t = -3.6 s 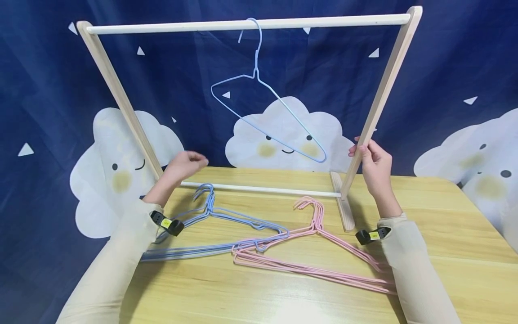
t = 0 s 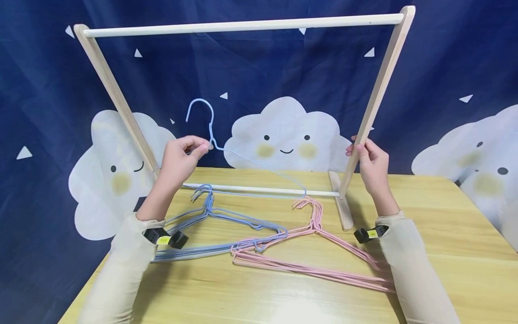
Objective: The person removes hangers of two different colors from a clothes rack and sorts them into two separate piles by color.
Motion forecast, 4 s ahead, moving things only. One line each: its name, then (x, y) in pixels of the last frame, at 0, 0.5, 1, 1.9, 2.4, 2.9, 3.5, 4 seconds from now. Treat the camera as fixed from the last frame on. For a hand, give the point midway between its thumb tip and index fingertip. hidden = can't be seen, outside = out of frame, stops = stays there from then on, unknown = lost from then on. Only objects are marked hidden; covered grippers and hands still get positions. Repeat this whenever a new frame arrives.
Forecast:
light blue wire hanger: (225, 171) (214, 188) (212, 210) (207, 223) (206, 227) stops
left hand: (207, 146) (202, 168) (203, 188) (200, 204) (198, 207) (198, 210) stops

